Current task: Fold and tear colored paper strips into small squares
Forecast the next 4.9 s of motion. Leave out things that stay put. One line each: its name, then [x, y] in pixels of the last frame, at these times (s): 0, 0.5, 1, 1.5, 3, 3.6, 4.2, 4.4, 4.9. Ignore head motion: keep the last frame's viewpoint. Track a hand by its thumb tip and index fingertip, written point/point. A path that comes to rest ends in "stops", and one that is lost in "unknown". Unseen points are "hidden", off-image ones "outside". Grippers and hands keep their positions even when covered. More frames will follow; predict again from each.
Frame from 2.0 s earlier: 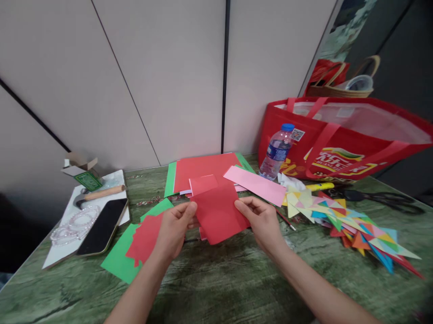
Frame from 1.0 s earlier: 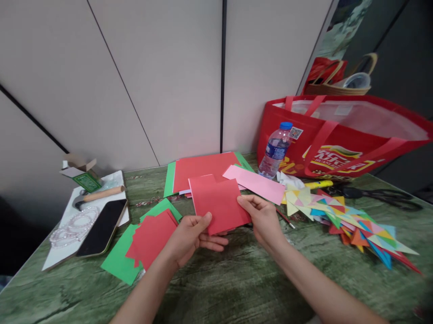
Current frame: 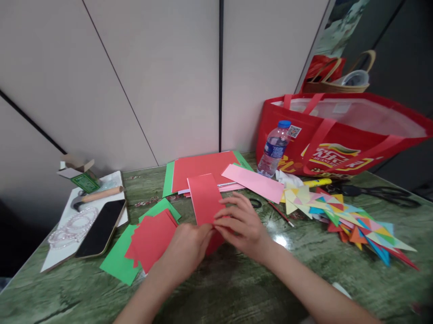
red paper piece: [214, 239] [214, 240] [218, 234] [172, 228] [146, 236] stops
red paper piece: [206, 202] [206, 202] [206, 202] [206, 202] [214, 225] [213, 237] [216, 236] stops
left hand: [213, 231]/[213, 242] [204, 227]/[195, 246] [202, 222]/[207, 232] [162, 208]/[163, 217] [200, 222]/[206, 201] [205, 215]/[207, 205] [204, 213]/[205, 207] stops
right hand: [222, 224]/[215, 223] [234, 212]/[229, 214] [224, 215]/[224, 217] [220, 230]/[211, 209] [227, 209]/[224, 212] [223, 216]/[215, 212] [223, 218]/[219, 211] [223, 218]/[219, 211] [222, 216]/[223, 213]

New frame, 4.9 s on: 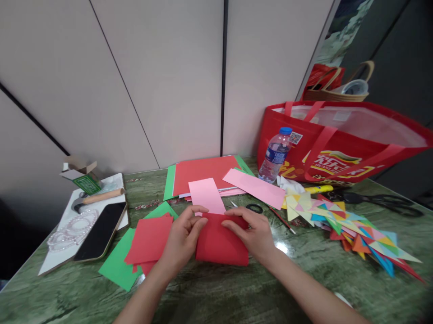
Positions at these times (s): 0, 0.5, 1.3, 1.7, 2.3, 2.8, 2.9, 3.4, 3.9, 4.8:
red paper piece: [222, 240] [223, 242] [221, 252] [221, 241] [221, 221] [222, 221] [225, 218] [222, 219] stops
left hand: [208, 218]/[208, 214] [208, 219]/[208, 215] [210, 225]/[212, 222] [212, 223]/[207, 207] [220, 227]/[218, 214] [216, 222]/[215, 217] [215, 221]/[216, 220] [211, 219]/[213, 213] [206, 215]/[209, 210] [200, 209]/[208, 217]
right hand: [224, 221]/[225, 218] [224, 222]/[223, 217] [223, 228]/[223, 234] [226, 220]/[226, 225] [236, 206]/[235, 208] [238, 206]/[236, 207] [240, 204]/[238, 206] [238, 205]/[236, 209] stops

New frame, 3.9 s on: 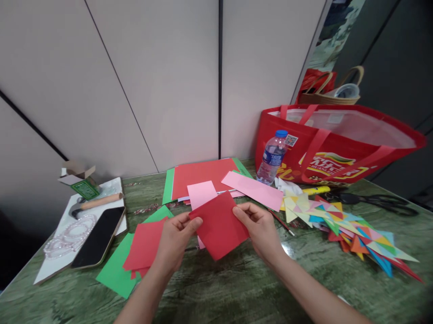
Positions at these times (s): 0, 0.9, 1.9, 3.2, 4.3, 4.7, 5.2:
red paper piece: [219, 225] [219, 225] [225, 214] [221, 252] [146, 255] [142, 249] [142, 249]
pink paper piece: [202, 194] [202, 194] [202, 194] [202, 194] [202, 194] [206, 214] [207, 222]
left hand: [204, 218]/[207, 213] [199, 212]/[207, 220] [222, 231]/[226, 242] [216, 237]/[216, 253] [147, 226]/[155, 228] [154, 207]/[156, 205] [194, 211]/[199, 213]
right hand: [235, 209]/[234, 213] [233, 209]/[233, 212] [241, 204]/[240, 205] [221, 233]/[220, 236] [222, 244]/[210, 223] [221, 234]/[213, 234] [219, 230]/[217, 238]

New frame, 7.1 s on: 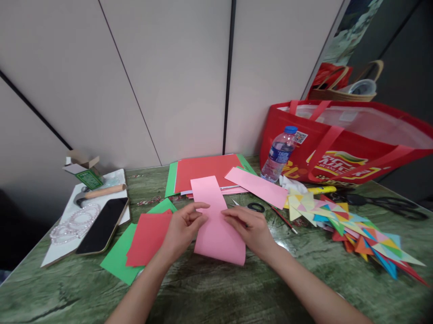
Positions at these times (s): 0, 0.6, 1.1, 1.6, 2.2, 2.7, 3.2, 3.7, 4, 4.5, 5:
pink paper piece: [220, 236] [221, 235] [222, 234] [222, 234] [221, 235] [218, 248] [220, 225] [221, 222] [223, 222] [222, 223] [225, 216]
left hand: [210, 216]/[210, 209] [209, 216]/[209, 212] [209, 216]/[208, 212] [208, 217]/[208, 211] [208, 216]/[208, 211] [211, 224]/[213, 223] [215, 220]/[213, 207] [210, 214]/[210, 213] [205, 209]/[210, 214] [214, 215]/[218, 219] [217, 218]/[216, 230]
right hand: [227, 218]/[220, 215] [227, 218]/[222, 212] [227, 218]/[227, 213] [227, 218]/[226, 213] [227, 218]/[225, 213] [223, 223]/[222, 229] [236, 207]/[233, 212] [236, 206]/[235, 212] [237, 205]/[235, 211] [237, 205]/[234, 210] [241, 203]/[237, 207]

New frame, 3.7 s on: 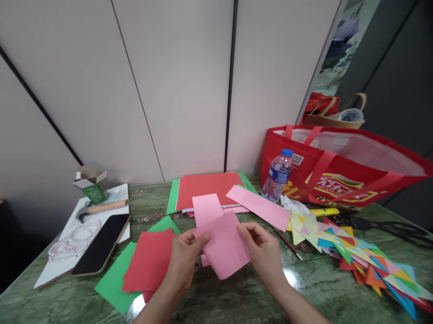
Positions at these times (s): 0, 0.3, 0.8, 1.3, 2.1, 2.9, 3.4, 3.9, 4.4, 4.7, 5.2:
pink paper piece: [225, 244] [226, 243] [224, 244] [226, 237] [232, 230] [230, 228] [222, 262] [223, 259] [218, 259] [222, 261] [230, 254]
left hand: [213, 234]/[214, 233] [209, 229]/[213, 234] [217, 235]/[221, 240] [220, 239]/[219, 252] [229, 245]/[229, 254] [220, 237]/[211, 258] [213, 256]/[212, 272] [212, 258]/[214, 268] [209, 246]/[207, 265] [211, 250]/[214, 265] [187, 231]/[189, 239]
right hand: [239, 227]/[238, 233] [240, 226]/[238, 232] [240, 226]/[237, 231] [244, 223]/[240, 227] [251, 219]/[249, 221] [246, 221]/[243, 221] [228, 249]/[221, 247] [231, 248]/[226, 251] [239, 233]/[234, 228] [227, 244]/[227, 246] [237, 230]/[236, 233]

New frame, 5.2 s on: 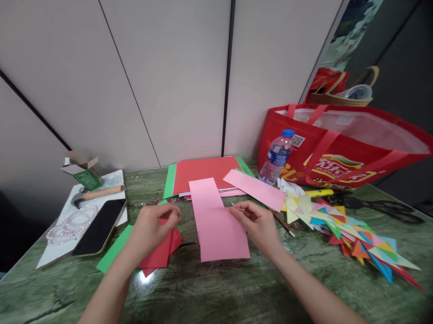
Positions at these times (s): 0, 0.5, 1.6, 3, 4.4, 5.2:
pink paper piece: [224, 234] [178, 239] [149, 238] stops
pink paper piece: [206, 198] [206, 198] [207, 217] [218, 237] [223, 239] [220, 243]
left hand: [181, 214]/[183, 221] [175, 213]/[179, 217] [191, 205]/[193, 209] [206, 219]/[210, 212] [208, 222]/[210, 217] [210, 224]/[212, 221]
right hand: [231, 211]/[230, 214] [219, 228]/[214, 213] [218, 240]/[212, 245] [224, 222]/[217, 217] [224, 222]/[221, 218] [223, 224]/[221, 227]

